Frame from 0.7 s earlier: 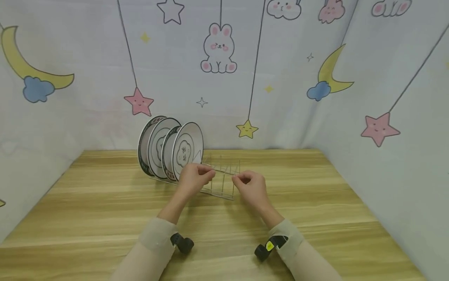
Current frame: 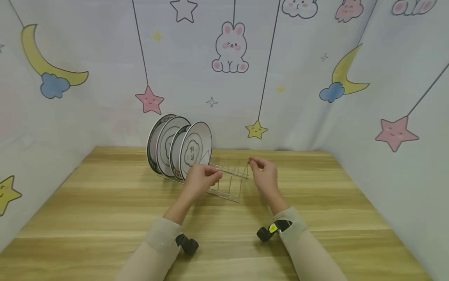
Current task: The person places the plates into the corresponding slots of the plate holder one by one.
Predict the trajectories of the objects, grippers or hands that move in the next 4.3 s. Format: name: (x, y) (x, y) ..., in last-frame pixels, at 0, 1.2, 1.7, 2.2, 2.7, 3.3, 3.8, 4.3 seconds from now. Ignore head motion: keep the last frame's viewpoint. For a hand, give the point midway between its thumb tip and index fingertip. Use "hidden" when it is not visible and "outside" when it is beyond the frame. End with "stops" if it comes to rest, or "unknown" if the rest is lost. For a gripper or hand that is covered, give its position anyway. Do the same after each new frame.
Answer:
wire plate rack with white plates: (197, 166) (198, 167) (204, 167) (209, 167) (213, 168) (221, 169) (225, 172) (226, 174)
left hand: (218, 172) (216, 175) (213, 177) (211, 177) (208, 178) (209, 179) (211, 183) (212, 185)
right hand: (245, 160) (243, 166) (243, 173) (241, 179) (238, 186) (235, 197) (237, 203) (239, 206)

